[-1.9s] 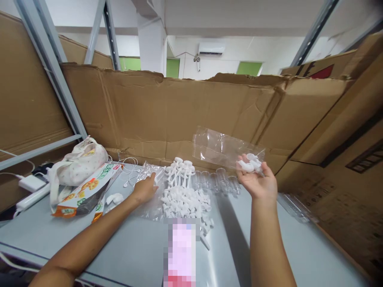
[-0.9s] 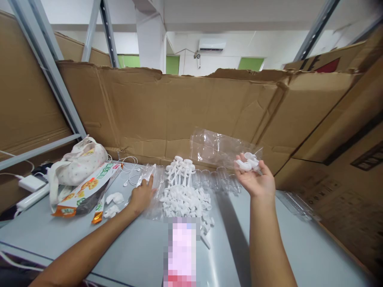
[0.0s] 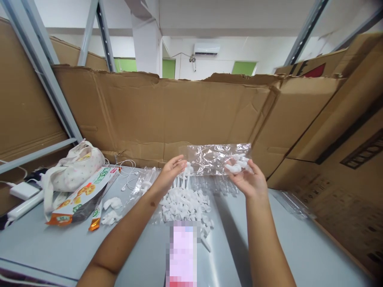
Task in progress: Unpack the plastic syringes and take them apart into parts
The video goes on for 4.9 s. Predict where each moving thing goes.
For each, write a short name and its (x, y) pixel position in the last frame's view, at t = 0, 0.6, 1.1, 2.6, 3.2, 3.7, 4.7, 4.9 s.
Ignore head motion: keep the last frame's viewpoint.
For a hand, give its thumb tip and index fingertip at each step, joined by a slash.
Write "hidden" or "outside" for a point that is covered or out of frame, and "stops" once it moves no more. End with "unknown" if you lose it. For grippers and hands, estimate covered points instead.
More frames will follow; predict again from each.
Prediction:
clear plastic bag: (218, 159) (215, 161) (213, 159) (220, 157) (221, 157) (199, 164) (186, 182) (188, 181)
handful of small white plastic parts: (238, 165) (215, 169) (191, 175) hidden hidden hidden hidden hidden
left hand: (184, 164)/(185, 157) (184, 169)/(182, 173) (183, 170)/(181, 173) (183, 188)/(184, 189) (180, 167)/(180, 163) (183, 168)/(180, 173) (178, 165)/(176, 170) (179, 166)/(177, 171)
right hand: (247, 160)/(241, 157) (230, 161)/(227, 153) (213, 166)/(215, 155) (213, 166)/(213, 157) (220, 167)/(214, 156) (207, 172)/(200, 163) (207, 168)/(204, 170) (209, 166)/(209, 171)

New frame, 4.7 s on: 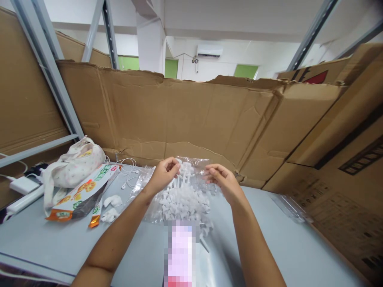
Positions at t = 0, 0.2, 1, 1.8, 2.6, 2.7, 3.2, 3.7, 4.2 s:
clear plastic bag: (189, 182) (190, 182) (193, 185) (186, 182) (201, 151) (203, 153) (201, 156) (191, 168) (192, 167)
left hand: (181, 165)/(179, 170) (181, 166)/(179, 170) (181, 167)/(180, 172) (168, 158)/(167, 160) (179, 165)/(177, 167) (177, 163)/(177, 161) (186, 171)/(187, 172) (180, 163)/(174, 151) (178, 163)/(174, 150)
right hand: (210, 169)/(206, 171) (212, 167)/(211, 172) (219, 168)/(218, 171) (200, 185)/(198, 181) (208, 172)/(208, 176) (212, 170)/(211, 173) (212, 173)/(208, 164) (197, 177)/(196, 172) (198, 179)/(203, 158)

